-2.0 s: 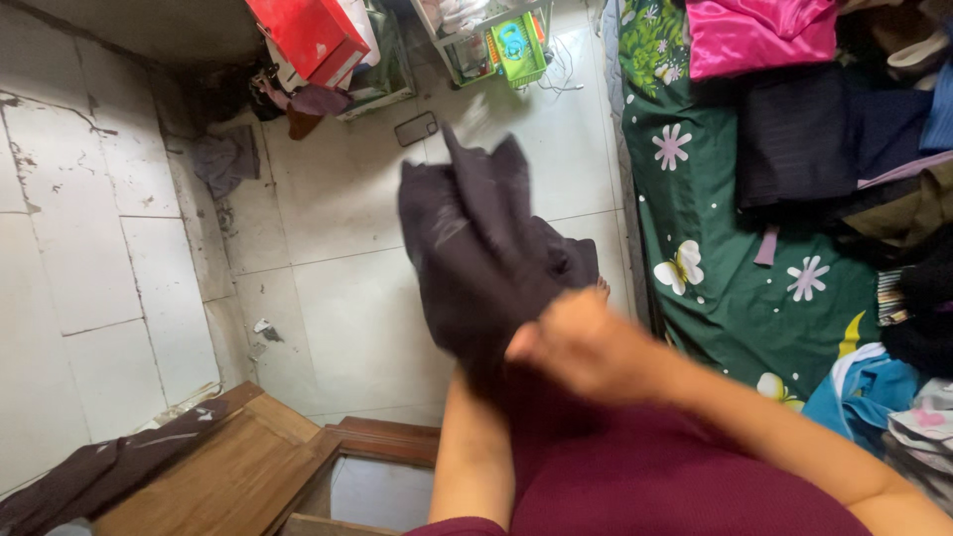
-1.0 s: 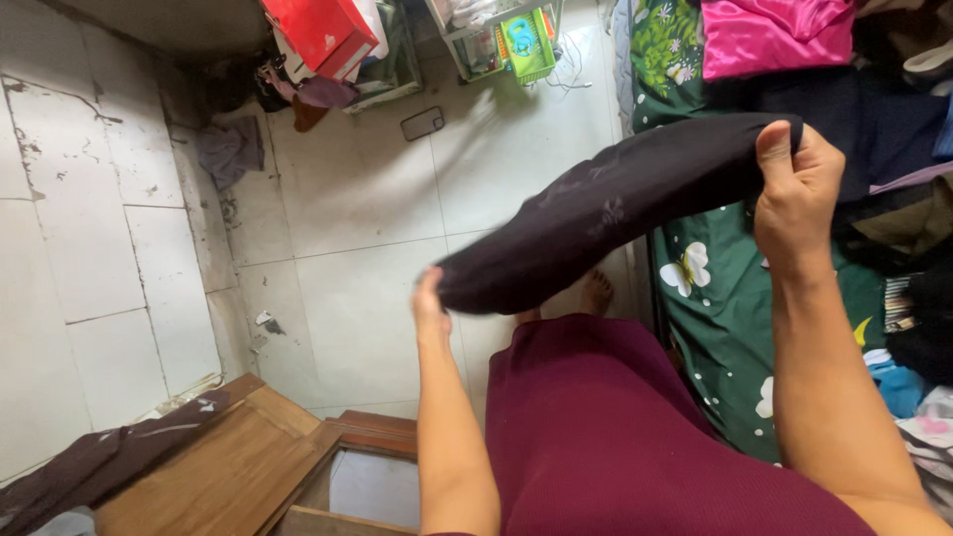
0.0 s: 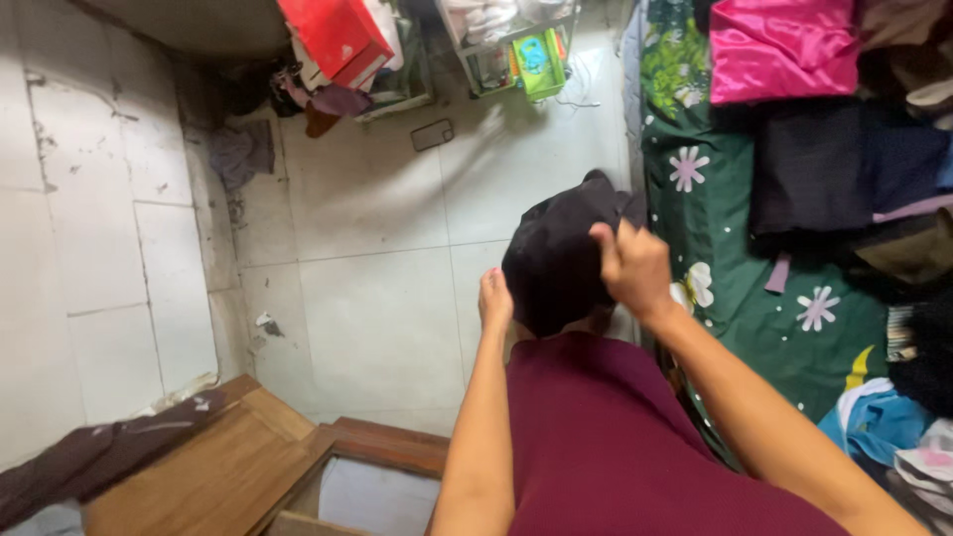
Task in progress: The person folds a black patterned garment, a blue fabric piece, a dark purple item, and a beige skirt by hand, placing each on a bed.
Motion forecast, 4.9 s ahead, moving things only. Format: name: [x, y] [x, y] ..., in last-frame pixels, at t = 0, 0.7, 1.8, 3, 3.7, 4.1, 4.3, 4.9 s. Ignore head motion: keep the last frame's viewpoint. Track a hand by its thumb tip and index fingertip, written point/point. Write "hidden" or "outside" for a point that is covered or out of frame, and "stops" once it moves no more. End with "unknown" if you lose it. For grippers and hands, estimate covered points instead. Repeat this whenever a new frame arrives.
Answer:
black patterned garment: [566, 256] [636, 208] [557, 162] [553, 211] [531, 234] [554, 228] [567, 212] [808, 186]
left hand: [493, 268]/[489, 268] [408, 241]/[432, 232] [423, 81]/[416, 91] [386, 197]/[396, 224] [382, 215]/[359, 210] [415, 227]/[413, 215] [412, 194]/[414, 188] outside
right hand: [590, 229]/[599, 234] [845, 110]/[827, 180] [754, 41]/[773, 15] [724, 134]/[724, 126] [671, 226]/[657, 190] [715, 182]/[711, 171] [752, 202]/[748, 191] outside

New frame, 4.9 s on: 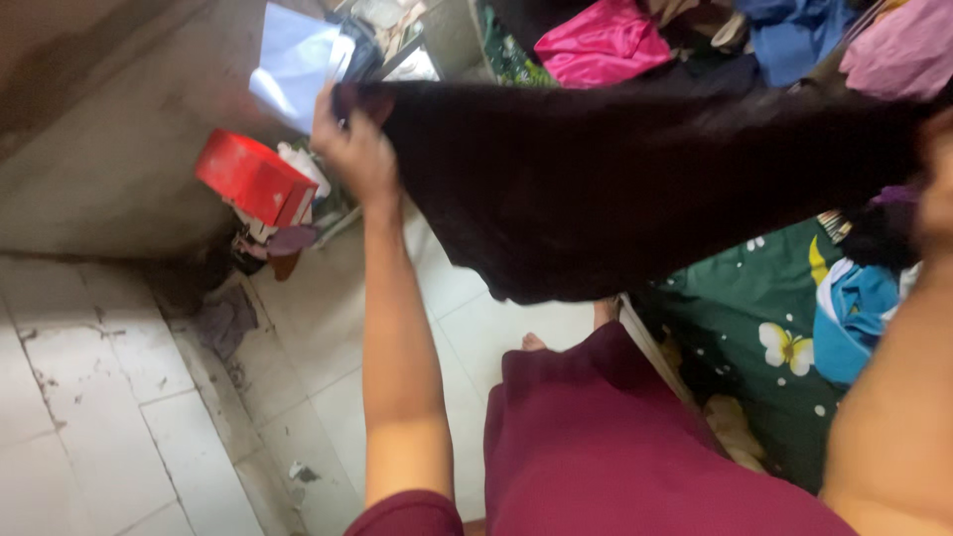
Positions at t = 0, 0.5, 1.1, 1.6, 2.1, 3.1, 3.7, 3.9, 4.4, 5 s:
black patterned garment: [625, 179] [731, 59] [648, 131] [647, 143] [635, 164] [622, 184] [680, 28] [660, 96] [643, 133] [696, 76]
left hand: [353, 94]/[354, 80] outside [477, 124]/[473, 125] [616, 137]/[618, 105] [650, 121]/[668, 95] [571, 139]/[586, 124] [531, 116]/[544, 80] [565, 181]/[570, 155] [536, 198]/[523, 210] [686, 175]/[718, 139]
right hand: [891, 163]/[885, 156] outside [698, 267]/[698, 257] [694, 164]/[705, 145] [758, 150]/[755, 148] [700, 214]/[717, 198] [847, 122]/[821, 97] [770, 205]/[759, 183] [651, 155]/[659, 128] [739, 61]/[747, 54]

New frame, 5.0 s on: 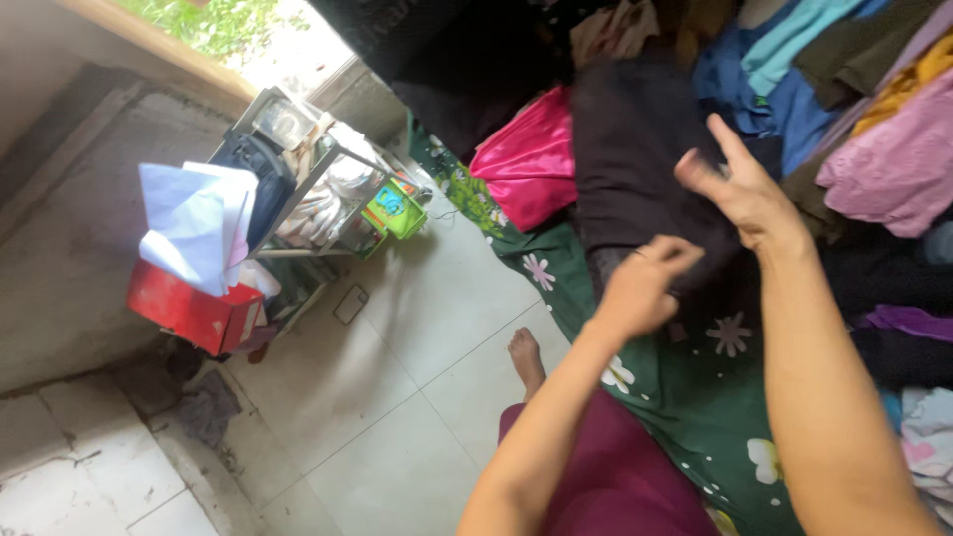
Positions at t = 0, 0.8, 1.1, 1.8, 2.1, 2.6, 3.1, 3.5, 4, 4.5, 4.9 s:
black patterned garment: [655, 171] [687, 212] [701, 220] [700, 255] [694, 194] [591, 160] [468, 41] [448, 51] [465, 64] stops
left hand: [662, 289]/[692, 251] [630, 228]/[592, 228] [649, 227]/[645, 231] [729, 206]/[655, 149] [606, 248]/[543, 225] [529, 197]/[523, 181] [418, 97]/[415, 94] [424, 99]/[367, 109] [457, 95]/[418, 70] [522, 127]/[497, 94] [629, 167]/[626, 161]
right hand: [703, 158]/[711, 130] [730, 210]/[766, 184] [726, 234]/[797, 161] [714, 236]/[722, 183] [764, 179]/[725, 159] [671, 168]/[629, 154] [545, 44]/[530, 38] [494, 46]/outside [457, 88]/[461, 42] [526, 112]/[551, 63] [672, 159]/[697, 143]

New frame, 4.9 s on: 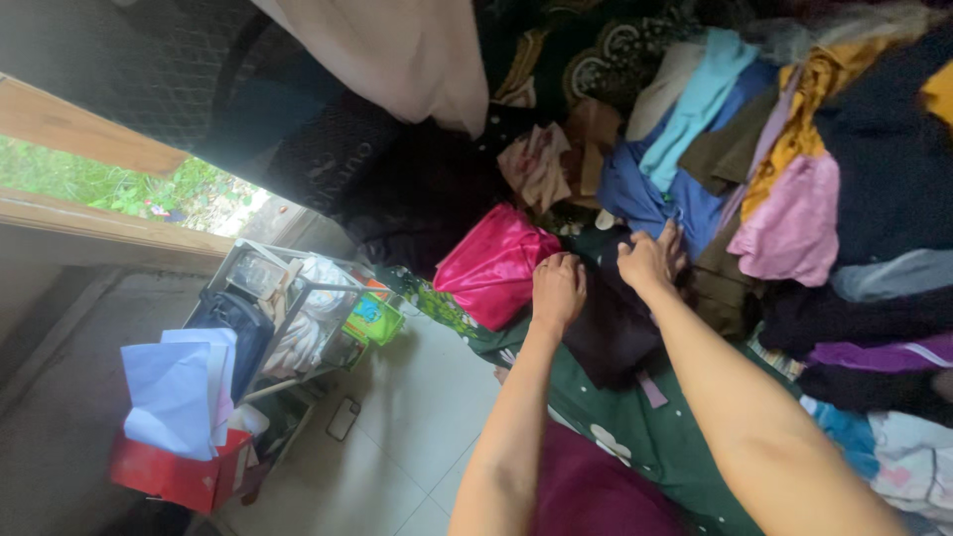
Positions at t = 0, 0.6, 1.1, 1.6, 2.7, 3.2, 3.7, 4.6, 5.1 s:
blue fabric piece with ribbed edge: [658, 194] [658, 194] [658, 194] [684, 189] [870, 356] [607, 383] [502, 452] [501, 464] outside
left hand: [579, 267]/[576, 260] [657, 300]/[621, 249] [684, 286]/[658, 246] [662, 312]/[641, 282] [711, 290]/[685, 245] [487, 324]/[491, 309] [299, 432]/[295, 418] [292, 463]/[297, 445] [448, 501]/[445, 463]
right hand: [617, 247]/[635, 229] [715, 223]/[717, 216] [678, 246]/[684, 224] [684, 228]/[693, 213] [895, 387]/[879, 377] outside [592, 412]/[582, 367] [659, 407]/[629, 395] [544, 491]/[526, 484]

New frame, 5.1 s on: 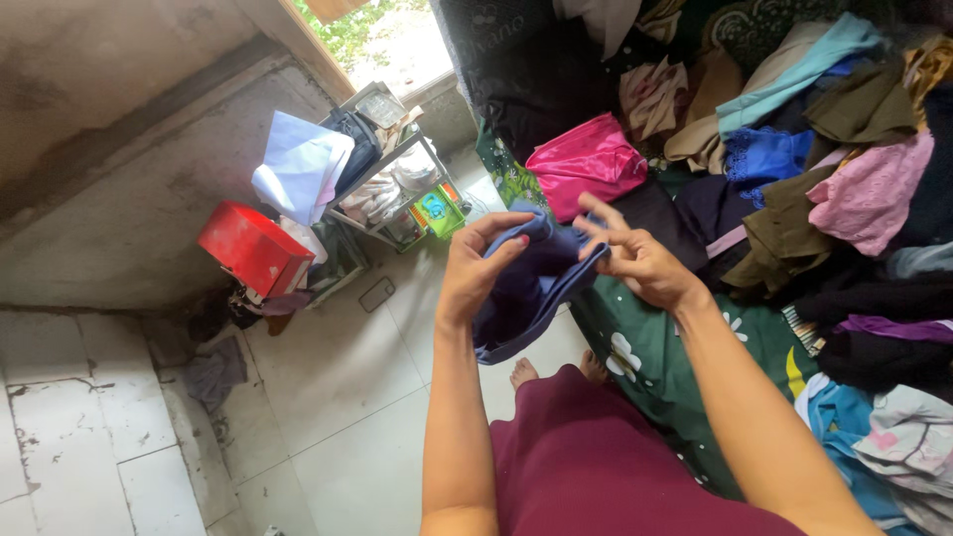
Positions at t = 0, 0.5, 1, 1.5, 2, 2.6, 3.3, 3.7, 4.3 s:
blue fabric piece with ribbed edge: [529, 283] [532, 291] [535, 260] [574, 251] [604, 225] [660, 82] [652, 191] [707, 68] [694, 304]
left hand: [524, 244]/[530, 221] [522, 265]/[538, 245] [501, 249]/[513, 232] [514, 240]/[526, 240] [489, 236]/[484, 236] [514, 18]/outside [530, 144]/[526, 137] [513, 94]/[527, 74] [580, 364]/[584, 369]
right hand: [593, 274]/[581, 264] [597, 275]/[577, 268] [593, 261]/[582, 248] [604, 243]/[596, 219] [682, 170]/[686, 149] [871, 9]/outside [850, 94]/[861, 65] outside [869, 291]/[867, 276]

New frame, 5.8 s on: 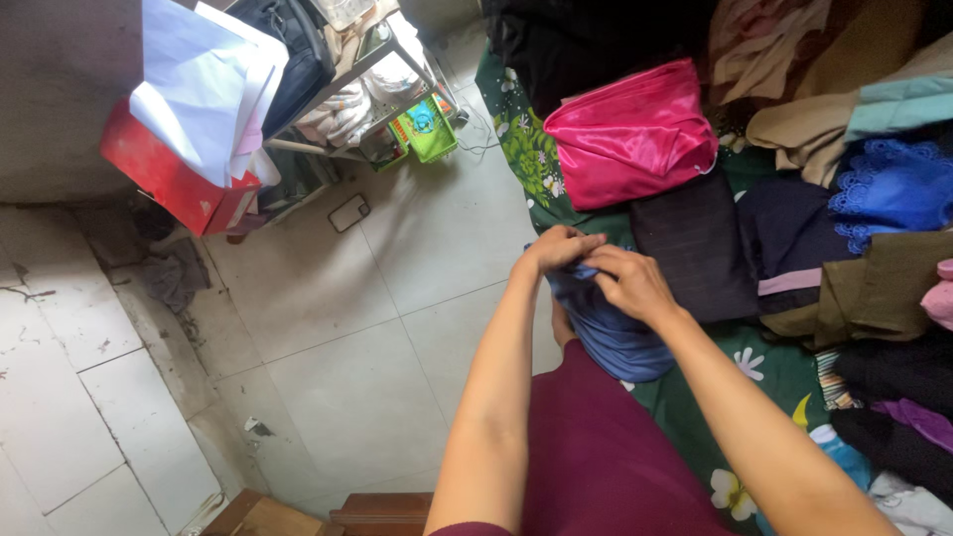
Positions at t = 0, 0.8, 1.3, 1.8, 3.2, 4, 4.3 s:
blue fabric piece with ribbed edge: [608, 320] [610, 320] [607, 314] [607, 317] [691, 254] [637, 236] [643, 227]
left hand: [596, 241]/[589, 246] [577, 256]/[578, 228] [564, 222]/[557, 214] [577, 262]/[574, 242] [541, 323]/[547, 312] [525, 246]/[506, 251] [573, 245]/[585, 257]
right hand: [599, 273]/[591, 259] [595, 275]/[598, 258] [593, 273]/[593, 255] [586, 254]/[595, 228] [842, 307]/[829, 284] [719, 203]/[755, 196] [714, 181]/[730, 179]

